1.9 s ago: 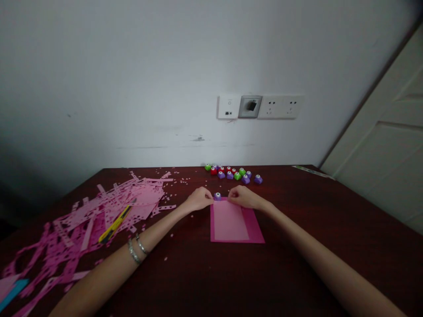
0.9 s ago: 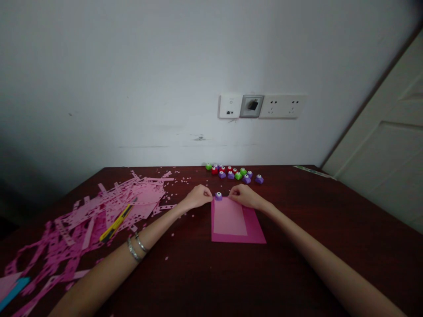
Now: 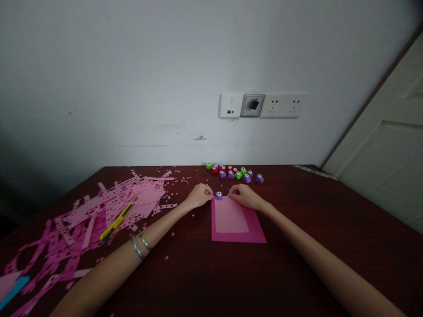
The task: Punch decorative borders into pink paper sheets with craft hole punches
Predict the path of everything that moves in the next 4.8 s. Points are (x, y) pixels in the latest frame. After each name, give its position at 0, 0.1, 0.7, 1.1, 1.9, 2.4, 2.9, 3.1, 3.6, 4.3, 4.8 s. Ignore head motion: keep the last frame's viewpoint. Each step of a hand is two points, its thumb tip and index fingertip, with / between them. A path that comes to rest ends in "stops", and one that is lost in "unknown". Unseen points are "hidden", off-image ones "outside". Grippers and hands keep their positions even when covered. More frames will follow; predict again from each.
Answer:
left hand: (213, 196)/(214, 197) (213, 196)/(214, 198) (216, 189)/(212, 195) (222, 192)/(212, 197) (222, 194)/(213, 198) (221, 196)/(214, 200) (216, 197)/(214, 200) (219, 196)/(214, 200) (221, 196)/(218, 198) (229, 237)/(227, 217) (230, 246)/(228, 223)
right hand: (231, 195)/(229, 198) (231, 195)/(229, 198) (228, 187)/(232, 194) (222, 190)/(226, 199) (222, 195)/(230, 201) (221, 195)/(228, 201) (220, 195)/(228, 202) (218, 194)/(228, 201) (224, 190)/(228, 191) (222, 197)/(218, 196) (227, 194)/(224, 190)

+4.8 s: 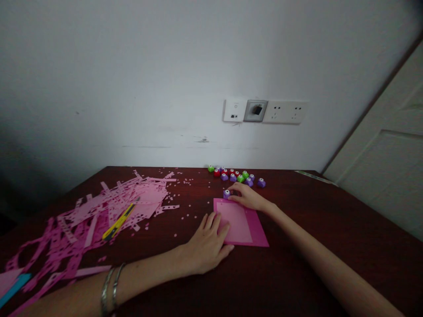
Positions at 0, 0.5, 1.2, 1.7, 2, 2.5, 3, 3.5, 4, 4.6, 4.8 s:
purple craft punch: (226, 194) (275, 200) (287, 207) stops
red craft punch: (217, 173) (217, 173) (217, 173) (217, 173) (216, 172) (216, 171) (217, 169) (219, 172) (222, 192) (224, 198) (224, 198)
left hand: (233, 248)/(231, 225) (233, 247)/(232, 224) (230, 223)/(230, 211) (209, 170)/(210, 174) (212, 171)/(213, 175) (213, 172)/(216, 174) (213, 172)/(215, 172) (218, 177)/(221, 174) (222, 197)/(224, 194) (224, 202)/(224, 198) (224, 202)/(224, 198)
right hand: (229, 197)/(227, 192) (278, 204)/(273, 200) (291, 207)/(287, 198) (223, 182)/(225, 186) (217, 173)/(220, 174) (215, 174)/(219, 173) (216, 173)/(220, 172) (223, 178)/(220, 178) (226, 198)/(223, 197) (229, 200)/(223, 199) (229, 200)/(224, 199)

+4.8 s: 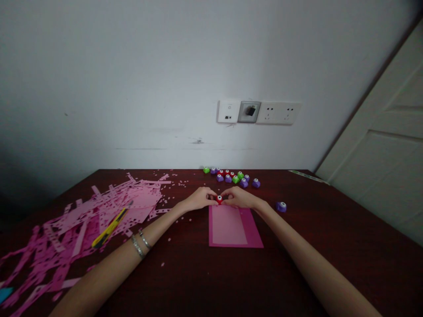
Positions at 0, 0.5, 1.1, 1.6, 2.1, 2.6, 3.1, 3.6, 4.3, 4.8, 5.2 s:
left hand: (219, 204)/(220, 199) (216, 206)/(213, 204) (214, 208)/(213, 207) (213, 206)/(212, 207) (212, 206)/(211, 208) (211, 205)/(210, 208) (212, 203)/(210, 206) (211, 202)/(211, 204) (212, 195)/(208, 200) (219, 194)/(213, 202) (217, 198)/(213, 203)
right hand: (224, 202)/(219, 201) (231, 207)/(229, 203) (231, 209)/(230, 206) (229, 208)/(229, 208) (230, 206)/(231, 208) (232, 204)/(231, 207) (232, 202)/(232, 205) (230, 200)/(231, 204) (230, 197)/(232, 200) (221, 195)/(229, 207) (221, 199)/(225, 208)

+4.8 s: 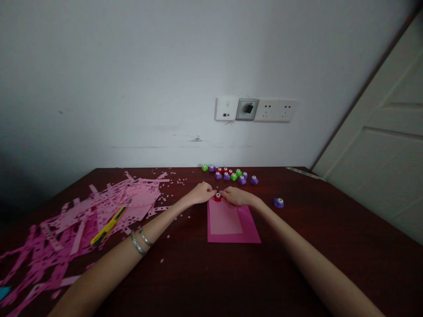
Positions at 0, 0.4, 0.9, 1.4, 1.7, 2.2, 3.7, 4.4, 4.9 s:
left hand: (217, 191)/(211, 200) (215, 195)/(211, 200) (219, 199)/(211, 202) (217, 201)/(210, 202) (220, 203)/(210, 200) (219, 204)/(210, 202) (224, 236)/(219, 210) (224, 237)/(219, 211) (225, 229)/(221, 208)

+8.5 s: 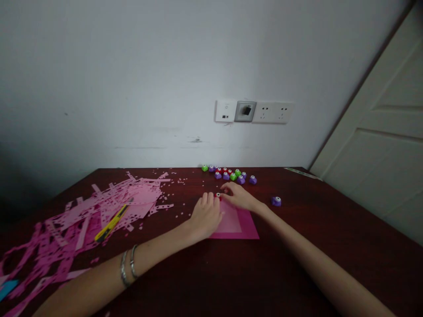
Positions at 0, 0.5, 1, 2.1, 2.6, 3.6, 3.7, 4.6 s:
left hand: (222, 211)/(217, 203) (223, 220)/(219, 209) stops

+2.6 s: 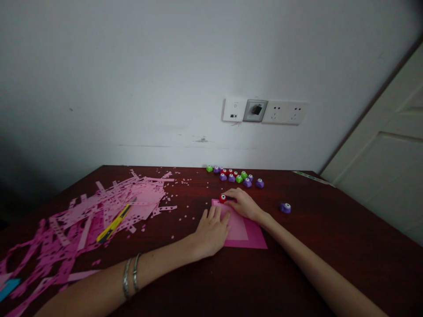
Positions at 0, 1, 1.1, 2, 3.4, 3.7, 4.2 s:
red craft punch: (223, 199) (222, 199) (222, 199) (226, 194) (271, 202) (274, 201) hidden
left hand: (229, 225)/(229, 213) (229, 226)/(229, 213) (229, 226)/(229, 212) (229, 226)/(229, 213) (237, 246)/(240, 234) (238, 246)/(240, 231) (214, 193)/(218, 193)
right hand: (227, 201)/(220, 198) (226, 201)/(222, 198) (226, 201)/(222, 198) (228, 197)/(225, 193) (272, 205)/(272, 201) (275, 205)/(275, 200) (252, 190)/(251, 191)

